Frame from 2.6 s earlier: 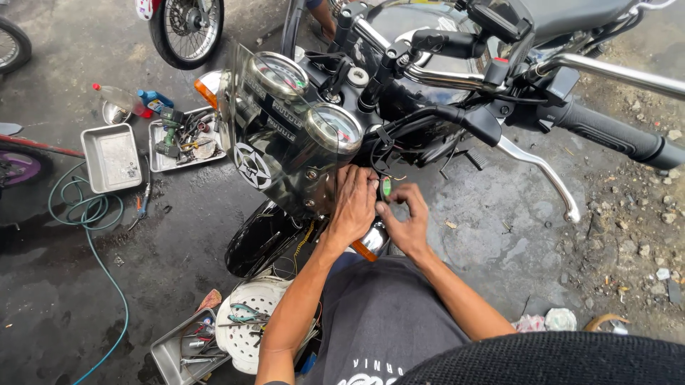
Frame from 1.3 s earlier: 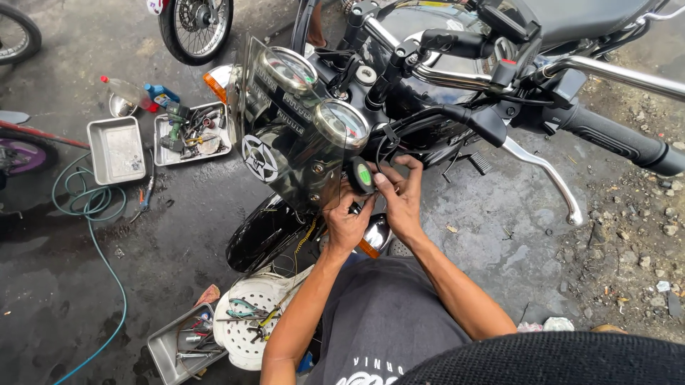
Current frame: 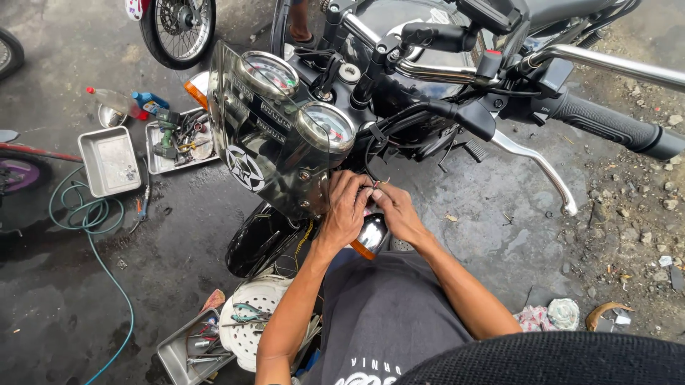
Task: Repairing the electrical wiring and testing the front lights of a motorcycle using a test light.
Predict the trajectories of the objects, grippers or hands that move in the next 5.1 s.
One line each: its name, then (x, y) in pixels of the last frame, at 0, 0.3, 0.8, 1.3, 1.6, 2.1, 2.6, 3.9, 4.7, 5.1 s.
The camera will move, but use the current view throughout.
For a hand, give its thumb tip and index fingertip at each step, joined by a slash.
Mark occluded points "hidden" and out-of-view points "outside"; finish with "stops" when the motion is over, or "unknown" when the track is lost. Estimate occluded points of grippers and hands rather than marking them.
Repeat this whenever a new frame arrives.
black electrical tape roll with green core: (374, 199) (389, 165) (383, 166) (376, 171) (374, 176) (388, 195) (385, 199) (393, 264) (396, 274) (423, 255)
left hand: (369, 188)/(371, 186) (373, 191)/(371, 193) (372, 192)/(371, 196) (371, 193)/(370, 198) (368, 190)/(362, 200) (361, 189)/(368, 185) (370, 191)/(368, 189) (374, 187)/(370, 191) (369, 185)/(369, 192) (385, 198)/(365, 167)
right hand: (374, 194)/(369, 202) (382, 187)/(381, 169) (378, 177)/(378, 177) (373, 177)/(378, 190) (385, 173)/(372, 172) (376, 192)/(394, 169) (377, 207)/(381, 189) (376, 255)/(373, 253) (380, 269)/(373, 256) (427, 260)/(421, 247)

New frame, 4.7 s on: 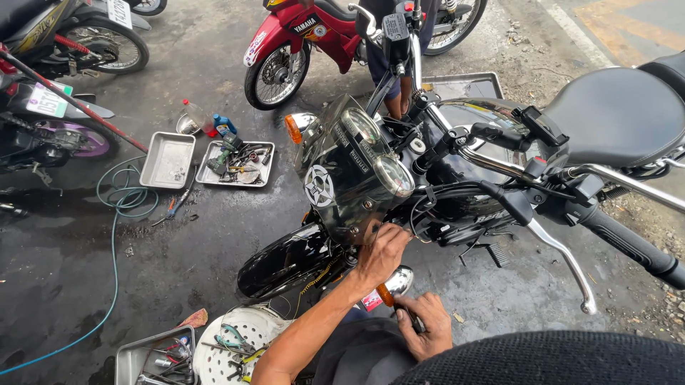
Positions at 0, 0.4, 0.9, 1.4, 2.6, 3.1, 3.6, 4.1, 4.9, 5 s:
black electrical tape roll with green core: (413, 320) (441, 312) (434, 285) (420, 270) hidden (417, 248) hidden hidden hidden hidden
thin motorcycle wires with stripped ends: (417, 234) (417, 234) (419, 236) (413, 233) (406, 237) (417, 223) (406, 225) (416, 223) stops
left hand: (407, 236)/(405, 242) (417, 252)/(409, 220) (413, 240)/(411, 239) (412, 234)/(408, 237) (395, 231)/(398, 229) (410, 236)/(418, 220) (403, 240)/(407, 233) (409, 233)/(414, 231) (403, 231)/(404, 231) (402, 231)/(403, 231)
right hand: (399, 310)/(395, 297) (444, 317)/(439, 305) (430, 256)/(439, 237) (417, 241)/(418, 248) (407, 244)/(408, 240) (419, 226)/(419, 225) (405, 225)/(406, 223) (415, 227)/(416, 225) (410, 225)/(409, 224) (408, 225)/(406, 225)

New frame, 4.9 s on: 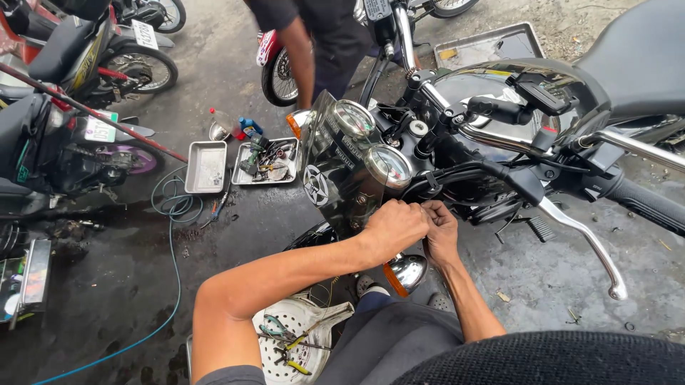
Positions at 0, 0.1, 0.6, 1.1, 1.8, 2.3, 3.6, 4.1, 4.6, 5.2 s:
thin motorcycle wires with stripped ends: (426, 211) (426, 213) (424, 214) (416, 222) (422, 217) (417, 218) (419, 218) (422, 224) (426, 226) (423, 220)
right hand: (422, 211)/(422, 210) (419, 211)/(419, 211) (411, 217)/(414, 213) (409, 223)/(412, 213) (421, 212)/(414, 218) (410, 222)/(416, 216) (418, 215)/(414, 229) (419, 225)/(419, 224) (417, 225)/(420, 223) (422, 219)/(423, 218)

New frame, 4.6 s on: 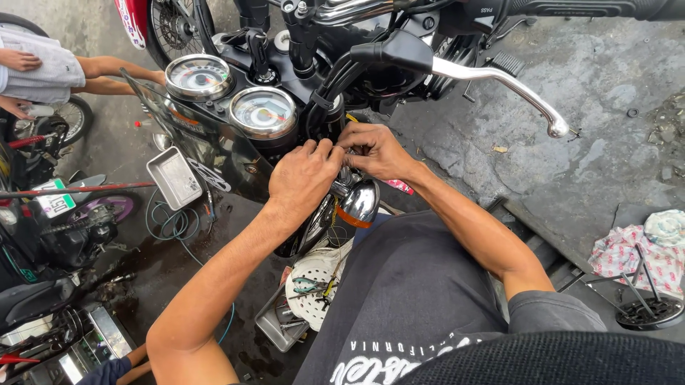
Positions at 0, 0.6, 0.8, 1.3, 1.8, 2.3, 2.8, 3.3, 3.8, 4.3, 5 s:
black electrical tape roll with green core: hidden hidden hidden hidden hidden hidden hidden hidden (370, 163) (383, 155) (333, 194)
thin motorcycle wires with stripped ends: (345, 153) (338, 148) (338, 147) (343, 154) (340, 152) (342, 153) (347, 152) (325, 160) (351, 140) hidden hidden
left hand: (326, 163)/(331, 155) (326, 158)/(329, 147) (325, 159)/(329, 149) (334, 164)/(333, 166) (326, 161)/(329, 155) (326, 158)/(330, 151) (336, 160)/(336, 155) (344, 206)/(329, 198) (327, 216)/(313, 203) (291, 242)/(280, 234) (254, 212)/(256, 204)
right hand: (332, 159)/(333, 155) (334, 149)/(335, 147) (335, 154)/(336, 150) (334, 152)/(330, 157) (335, 150)/(335, 152) (335, 152)/(338, 156) (336, 154)/(338, 158) (335, 167)/(326, 154) (353, 141)/(356, 141) (371, 139)/(374, 133) (322, 170)/(321, 169)

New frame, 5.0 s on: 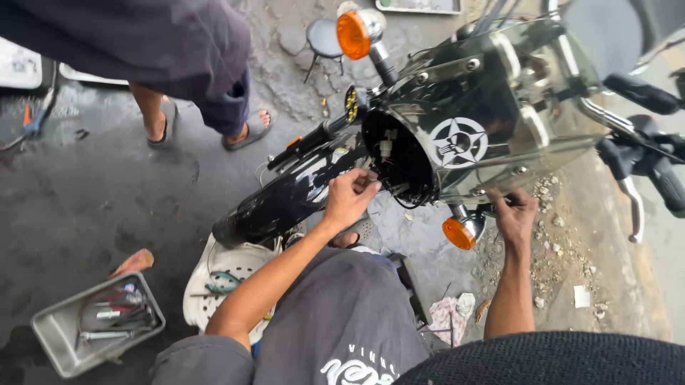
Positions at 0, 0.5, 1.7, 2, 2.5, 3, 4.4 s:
black electrical tape roll with green core: (487, 211) (500, 254) (488, 235) (473, 255) (464, 306) (449, 291) (441, 280)
test light with yellow coiled cord: (254, 291) (254, 291) (254, 291) (254, 291) (282, 272) (309, 237) (384, 189)
left hand: (377, 186)/(375, 178) (392, 169)/(390, 170) (336, 215)/(332, 207) (275, 293)/(278, 287) (284, 270)/(286, 259) (312, 249)/(315, 247) (396, 191)/(389, 169)
right hand: (485, 186)/(490, 186) (525, 232)/(530, 226) (496, 219)/(495, 215) (473, 237)/(475, 233) (459, 277)/(458, 274) (446, 264)/(446, 262) (445, 255)/(444, 253)

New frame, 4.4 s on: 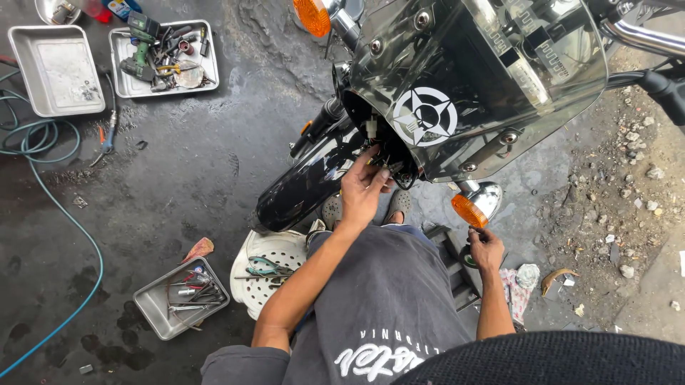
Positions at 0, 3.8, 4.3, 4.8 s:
black electrical tape roll with green core: (469, 257) hidden hidden (585, 243)
test light with yellow coiled cord: (374, 171) (384, 171) (278, 267) (262, 254)
left hand: (386, 171)/(377, 148) (388, 173)/(379, 152) (272, 265)/(262, 265) (270, 254)/(263, 255)

